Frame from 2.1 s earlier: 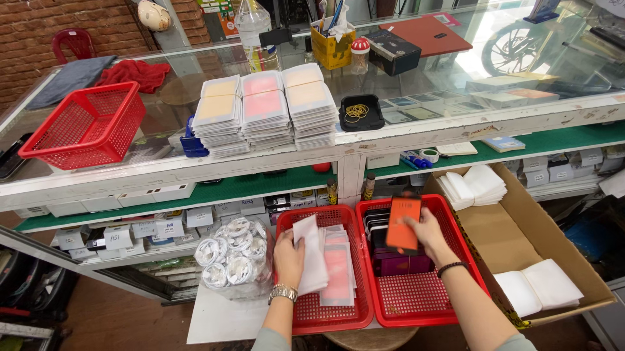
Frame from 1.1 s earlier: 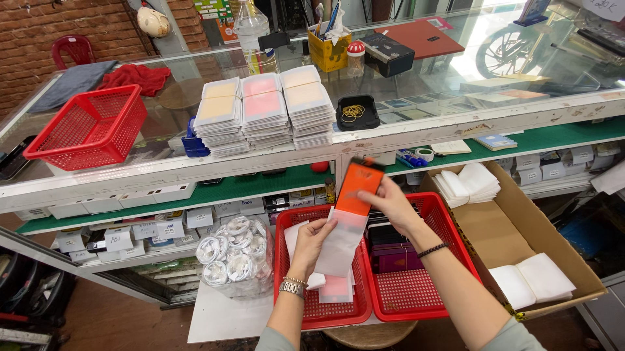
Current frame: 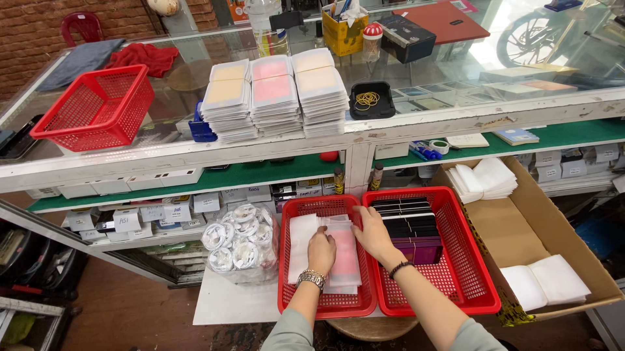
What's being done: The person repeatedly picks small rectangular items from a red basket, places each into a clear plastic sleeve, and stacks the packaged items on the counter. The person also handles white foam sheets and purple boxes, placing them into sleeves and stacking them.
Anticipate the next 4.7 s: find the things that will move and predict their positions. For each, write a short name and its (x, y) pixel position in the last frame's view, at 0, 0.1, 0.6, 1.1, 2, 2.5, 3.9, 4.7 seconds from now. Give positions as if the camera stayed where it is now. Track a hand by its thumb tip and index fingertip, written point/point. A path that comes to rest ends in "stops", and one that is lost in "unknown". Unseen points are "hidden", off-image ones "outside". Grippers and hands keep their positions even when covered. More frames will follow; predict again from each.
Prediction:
bundle of sleeved orange screen protectors: (342, 257) (342, 257) (342, 257) (342, 257) (344, 263) (342, 273) (347, 231) (305, 227)
pile of empty white sleeves: (302, 246) (302, 246) (304, 244) (303, 241) (301, 236) (302, 238) (311, 260) (311, 260)
left hand: (330, 232)/(327, 225) (330, 232)/(328, 223) (317, 237)/(304, 218) (311, 232)/(295, 216) (331, 260)/(319, 226) (330, 258)/(317, 225) (352, 235)/(340, 215) (308, 234)/(289, 206)
right hand: (352, 225)/(355, 205) (350, 229)/(350, 219) (325, 241)/(328, 235) (313, 261)/(328, 237) (325, 233)/(344, 215) (335, 268)/(343, 234) (365, 205)/(358, 202) (321, 220)/(327, 199)

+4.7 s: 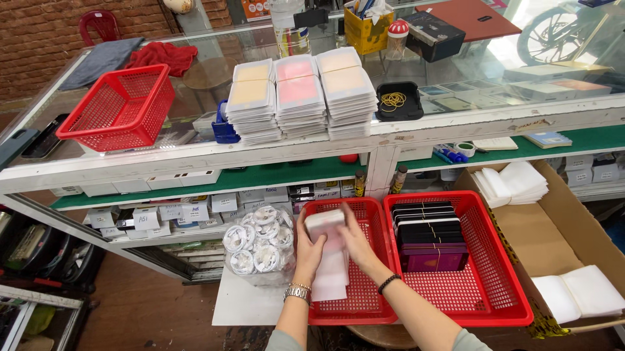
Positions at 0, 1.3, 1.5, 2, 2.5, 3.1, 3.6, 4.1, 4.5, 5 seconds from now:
bundle of sleeved orange screen protectors: (326, 230) (350, 209) (352, 210) (338, 216) (325, 222) (339, 232) (353, 220) (357, 227) (372, 236) (360, 215)
left hand: (326, 236)/(306, 207) (344, 195)/(356, 197) (344, 197)/(355, 199) (332, 205)/(341, 207) (318, 208)/(324, 208) (332, 221)/(342, 221) (345, 209)/(359, 208) (349, 214)/(363, 214) (377, 228)/(374, 219) (356, 204)/(352, 198)
right hand: (339, 223)/(344, 201) (395, 152)/(396, 149) (392, 119)/(387, 111) (384, 137)/(394, 145) (362, 288)/(360, 287) (355, 226)/(359, 220) (378, 216)/(377, 210) (383, 216)/(380, 219) (419, 164)/(395, 180) (380, 208)/(378, 202)

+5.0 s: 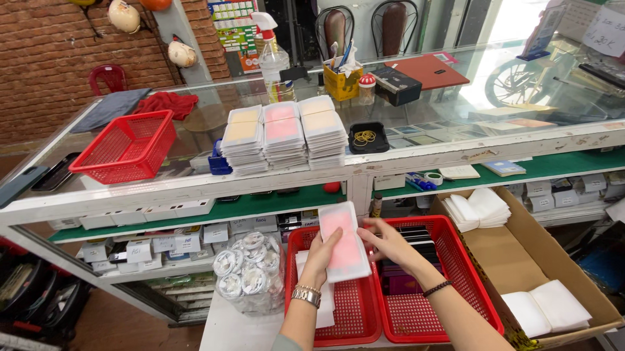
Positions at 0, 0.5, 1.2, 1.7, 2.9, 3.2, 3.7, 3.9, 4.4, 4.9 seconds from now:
bundle of sleeved orange screen protectors: (344, 241) (301, 194) (281, 113) stops
bundle of purple screen protectors: (404, 282) (404, 282) (404, 282) (404, 282) (416, 285) (424, 268) (375, 258) (361, 260) (328, 255) (350, 250)
left hand: (340, 231)/(337, 226) (309, 229)/(304, 209) (277, 144)/(263, 130) (321, 260)/(313, 248) (386, 286)/(386, 257) (369, 247)/(357, 235) (365, 248)/(379, 253) (358, 247)/(372, 254) (322, 244)/(333, 246) (344, 246)/(357, 247)
right hand: (361, 233)/(361, 228) (325, 220)/(320, 201) (299, 150)/(297, 133) (321, 253)/(324, 250) (415, 295)/(412, 281) (420, 268)/(425, 267) (372, 271)/(376, 263) (362, 279)/(367, 275) (358, 283)/(363, 282) (370, 266)/(365, 264)

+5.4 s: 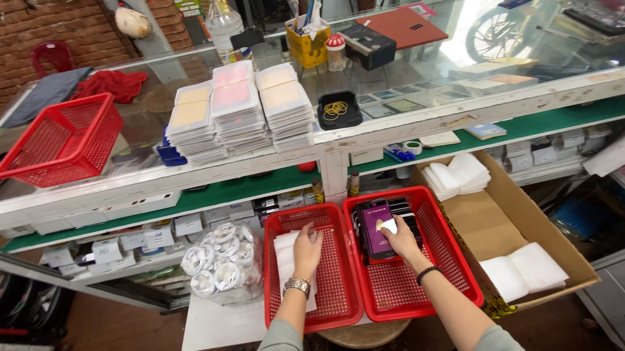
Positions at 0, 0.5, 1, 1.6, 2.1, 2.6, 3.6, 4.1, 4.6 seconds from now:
bundle of purple screen protectors: (380, 229) (363, 238) stops
purple screen protector: (380, 227) (384, 225) (333, 228) (346, 190) (332, 209) (322, 258) (326, 268) stops
white translucent sleeve: hidden (295, 270) (306, 247) (321, 246) (316, 259) (312, 262) (319, 280) stops
purple screen protector: hidden hidden (369, 232) (369, 232) (369, 232) (369, 232) (371, 230) (374, 213) (332, 223)
white translucent sleeve: hidden hidden hidden hidden hidden hidden (295, 259) (300, 260) (299, 243)
left hand: (323, 230)/(313, 219) (298, 267)/(290, 244) (318, 228)/(319, 226) (335, 239)/(331, 235) (330, 232)/(334, 230) (320, 216)/(324, 216) (306, 257)/(286, 236) (293, 258)/(279, 229) (294, 233)/(293, 229)
right hand: (379, 225)/(387, 211) (383, 219)/(391, 216) (339, 227)/(337, 212) (352, 194)/(350, 183) (349, 187)/(348, 167) (334, 228)/(329, 211) (369, 241)/(389, 223) (372, 220)/(376, 213) (334, 235)/(332, 221)

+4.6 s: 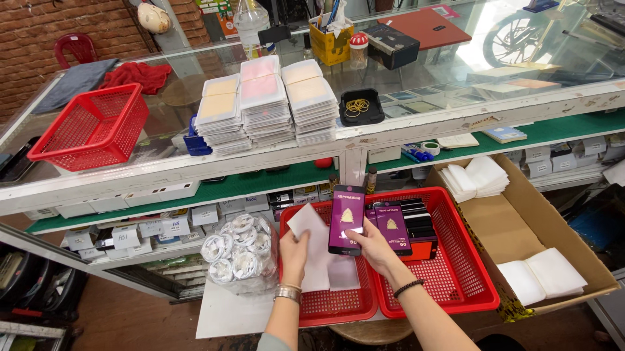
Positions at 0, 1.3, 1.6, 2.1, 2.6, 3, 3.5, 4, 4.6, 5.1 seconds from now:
purple screen protector: (347, 219) (346, 185) (342, 227) (354, 215) (363, 192) (348, 196) (331, 248) (344, 264) stops
white translucent sleeve: (311, 239) (329, 250) (319, 244) (320, 244) (329, 250) (320, 251) (330, 245) (345, 263) stops
left hand: (307, 229)/(306, 224) (327, 227)/(333, 230) (301, 217)/(311, 217) (304, 219)/(308, 218) (333, 232)/(336, 229) (326, 229)/(331, 230) (332, 216)/(334, 219) (346, 220)/(335, 207) (362, 226)/(358, 228) (388, 239)/(386, 226)
right hand: (347, 232)/(345, 218) (349, 197)/(352, 175) (353, 225)/(347, 217) (376, 213)/(374, 207) (383, 182)/(378, 177) (362, 185)/(356, 178) (346, 198)/(345, 189) (394, 232)/(411, 228) (388, 234)/(385, 232) (395, 229)/(395, 199)

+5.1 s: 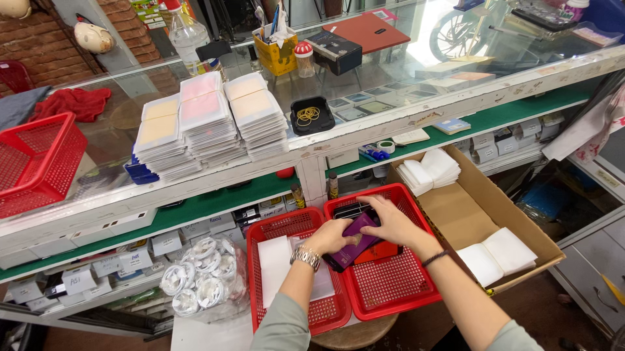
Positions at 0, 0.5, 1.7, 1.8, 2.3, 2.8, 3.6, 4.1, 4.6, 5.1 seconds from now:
bundle of purple screen protectors: (353, 243) (371, 239) (350, 235) stops
purple screen protector: hidden (377, 233) (354, 211) (337, 215) (351, 188) (336, 189) (325, 200) (315, 211) (320, 260) (317, 269)
white translucent sleeve: (275, 269) (275, 269) (285, 260) (298, 241) (297, 242) (306, 248) (309, 261) (314, 261) (320, 259) (317, 268)
left hand: (359, 240)/(356, 226) (308, 220)/(301, 212) (278, 242)/(256, 227) (284, 232)/(268, 220) (298, 223)/(300, 225) (312, 229)/(313, 228) (312, 228)/(315, 233) (315, 236)/(318, 236) (291, 253)/(275, 238) (285, 261)/(266, 234)
right hand: (364, 229)/(360, 200) (385, 232)/(383, 228) (358, 225)/(353, 213) (341, 229)/(336, 213) (343, 206)/(340, 197) (330, 208)/(329, 193) (325, 223)/(322, 211) (316, 190)/(312, 175) (321, 248)/(320, 214) (352, 237)/(372, 212)

